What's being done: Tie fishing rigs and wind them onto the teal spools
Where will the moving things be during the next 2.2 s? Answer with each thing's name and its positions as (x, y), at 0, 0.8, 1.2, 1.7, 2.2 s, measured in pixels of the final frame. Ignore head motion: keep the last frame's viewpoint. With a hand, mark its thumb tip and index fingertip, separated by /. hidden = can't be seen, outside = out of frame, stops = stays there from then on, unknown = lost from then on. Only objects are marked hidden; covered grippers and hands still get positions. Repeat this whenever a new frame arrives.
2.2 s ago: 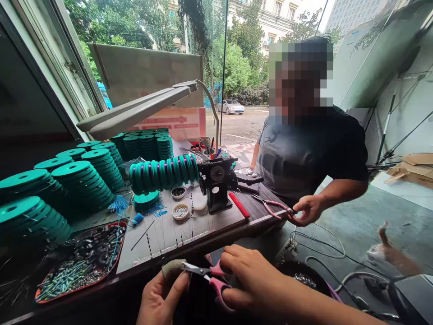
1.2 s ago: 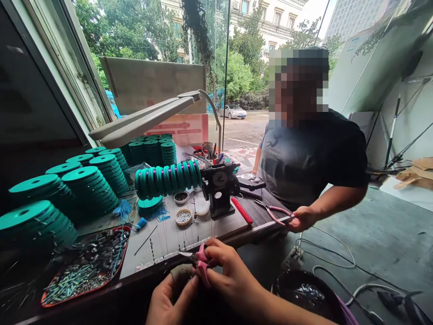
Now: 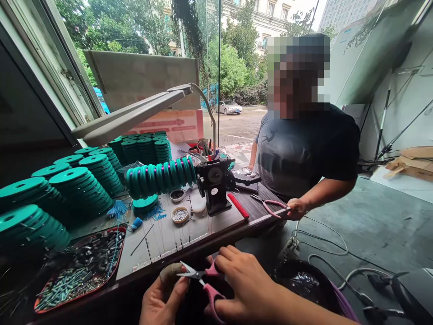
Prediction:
right hand: (214, 307)/(211, 276) (213, 299)/(212, 275) (213, 297)/(212, 274) (214, 294)/(213, 276) (213, 304)/(215, 276)

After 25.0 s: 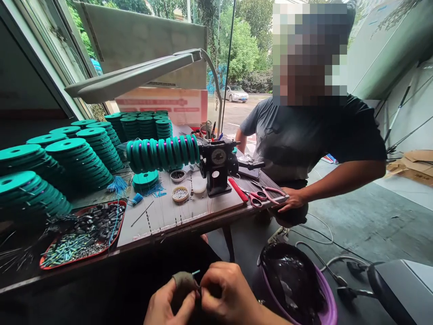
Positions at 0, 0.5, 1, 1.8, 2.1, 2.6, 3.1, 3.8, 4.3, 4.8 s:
fishing line rig with beads: (196, 278) (196, 273) (193, 266) (196, 267) (204, 267) (213, 261) (202, 264) (198, 264) (198, 266) (200, 263)
right hand: (205, 290)/(202, 300) (206, 281)/(203, 290) (204, 278)/(202, 288) (208, 273)/(211, 285) (212, 281)/(212, 289) (217, 281)/(217, 288) (208, 254)/(198, 252) (195, 234)/(193, 241) (193, 234)/(192, 242) (196, 229)/(195, 236)

